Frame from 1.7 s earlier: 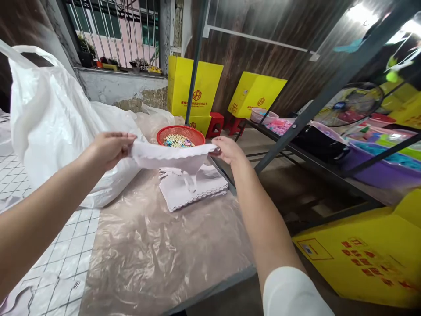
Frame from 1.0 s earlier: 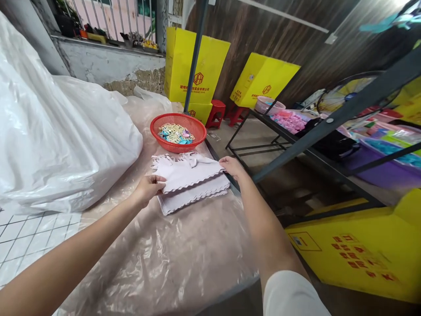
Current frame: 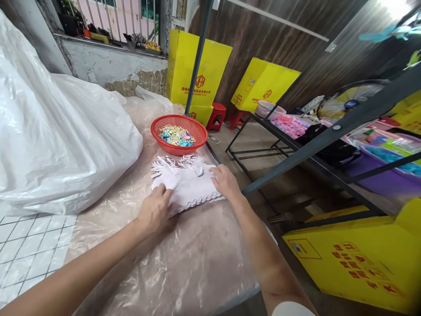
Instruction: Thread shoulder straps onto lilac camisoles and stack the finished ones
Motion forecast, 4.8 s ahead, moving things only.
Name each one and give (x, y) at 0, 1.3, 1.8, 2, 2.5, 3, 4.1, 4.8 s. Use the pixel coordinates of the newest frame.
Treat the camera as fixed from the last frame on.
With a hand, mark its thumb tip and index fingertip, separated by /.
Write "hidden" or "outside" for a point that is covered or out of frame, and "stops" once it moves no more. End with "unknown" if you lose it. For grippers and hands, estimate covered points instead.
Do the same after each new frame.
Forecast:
lilac scalloped camisole: hidden hidden hidden hidden outside outside (57, 265) (67, 263)
left hand: (172, 200)/(172, 196) (197, 212)/(200, 194) (185, 214)/(186, 184) (185, 214)/(187, 186) outside unknown
right hand: (212, 177)/(207, 171) (233, 178)/(230, 177) (199, 177)/(202, 167) (198, 175)/(199, 165) (85, 271)/(87, 265) outside/(4, 225) (120, 254)/(124, 259) (111, 250)/(118, 251)

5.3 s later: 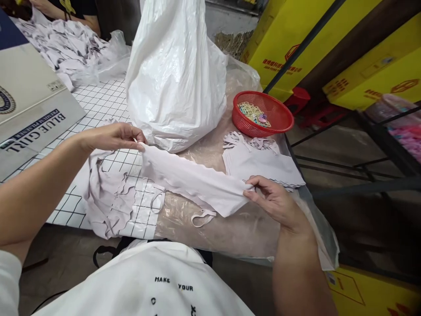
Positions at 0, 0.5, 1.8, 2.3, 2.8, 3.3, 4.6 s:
lilac scalloped camisole: (194, 183) (202, 170) (200, 170) (210, 144) (222, 158) (179, 218) (180, 217)
left hand: (145, 149)/(141, 150) (143, 105)/(140, 99) (205, 151)/(196, 162) (180, 78)/(167, 84) (152, 147)/(159, 143) (143, 221)/(148, 226) (215, 215)/(222, 198)
right hand: (243, 190)/(245, 189) (271, 200)/(282, 196) (210, 191)/(210, 193) (262, 150)/(267, 155) (287, 192)/(272, 186) (217, 257)/(218, 250) (244, 218)/(234, 219)

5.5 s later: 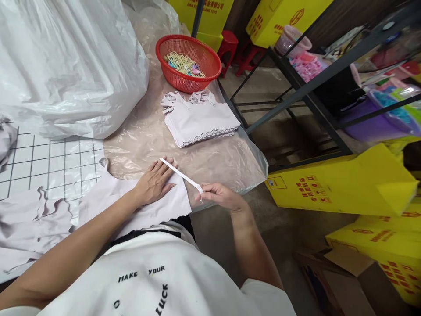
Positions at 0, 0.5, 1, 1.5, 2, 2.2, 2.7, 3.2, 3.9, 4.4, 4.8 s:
lilac scalloped camisole: (137, 202) (143, 202) (141, 208) (140, 207) (140, 208) (141, 208) (144, 201) (141, 202) (132, 204) (126, 208) (124, 212)
left hand: (174, 183)/(177, 166) (153, 184)/(151, 183) (155, 187)/(155, 188) (156, 186)/(157, 189) (156, 187)/(157, 190) (155, 187)/(154, 190) (118, 189)/(122, 190) (132, 192)/(134, 178) (128, 190)/(133, 177) (96, 168)/(110, 169) (101, 165)/(106, 166)
right hand: (198, 195)/(195, 202) (174, 163)/(175, 163) (158, 176)/(163, 174) (160, 183)/(165, 183) (160, 184)/(163, 186) (156, 184)/(159, 186) (173, 166)/(174, 167) (101, 157)/(100, 163) (77, 140)/(89, 146) (105, 173)/(117, 178) (98, 201)/(118, 200)

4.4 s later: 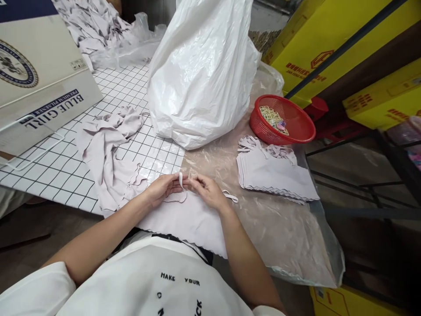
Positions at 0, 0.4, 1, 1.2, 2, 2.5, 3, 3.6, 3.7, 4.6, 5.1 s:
lilac scalloped camisole: (187, 218) (186, 221) (184, 219) (184, 218) (187, 218) (187, 219) (188, 220) (183, 214) (184, 214) (203, 245) (326, 119)
left hand: (184, 174)/(188, 177) (187, 172)/(186, 173) (182, 170)/(184, 171) (182, 169)/(184, 171) (175, 202)/(175, 197) (178, 198)/(177, 200) (179, 198)/(174, 201) (145, 209)/(137, 205) (148, 210)/(140, 206) unknown
right hand: (188, 180)/(189, 188) (176, 200)/(184, 207) (194, 214)/(189, 216) (195, 217)/(189, 215) (190, 190)/(190, 191) (185, 196)/(187, 201) (181, 195)/(180, 200) (231, 241)/(237, 251) (228, 244)/(234, 254) (344, 269)/(336, 263) (403, 123)/(409, 124)

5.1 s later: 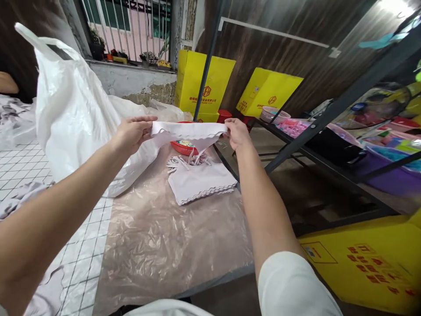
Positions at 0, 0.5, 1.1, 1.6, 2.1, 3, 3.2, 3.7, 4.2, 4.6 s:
lilac scalloped camisole: (189, 134) (202, 178) (203, 182) (204, 175) stops
lilac scalloped camisole: hidden hidden hidden (33, 307) (25, 297) (113, 239) (115, 240) (113, 240) (102, 243) (88, 238)
left hand: (153, 126)/(157, 122) (185, 187)/(182, 185) (180, 190)/(180, 191) (202, 187)/(203, 179) (19, 265)/(12, 266) (87, 273)/(88, 259) (92, 279)/(95, 263) (77, 285)/(86, 267) (50, 308)/outside (95, 269)/(99, 264)
right hand: (222, 124)/(225, 124) (229, 171)/(230, 171) (229, 170)/(227, 171) unknown

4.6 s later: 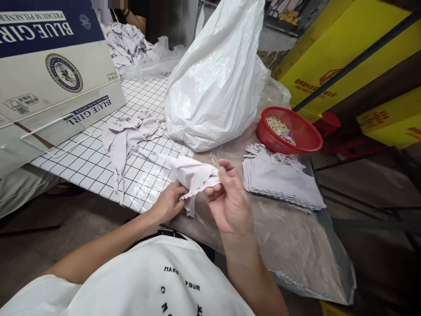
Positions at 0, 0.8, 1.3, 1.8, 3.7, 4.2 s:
lilac scalloped camisole: (193, 176) (257, 187) (180, 187) (182, 184) (201, 164) (228, 157)
left hand: (188, 198)/(188, 196) (193, 141)/(188, 141) (176, 158)/(164, 158) (173, 152)/(167, 158) unknown
right hand: (216, 166)/(219, 164) outside (230, 183)/(233, 189) (222, 186)/(224, 189) (296, 189)/(289, 190) (285, 151)/(281, 150)

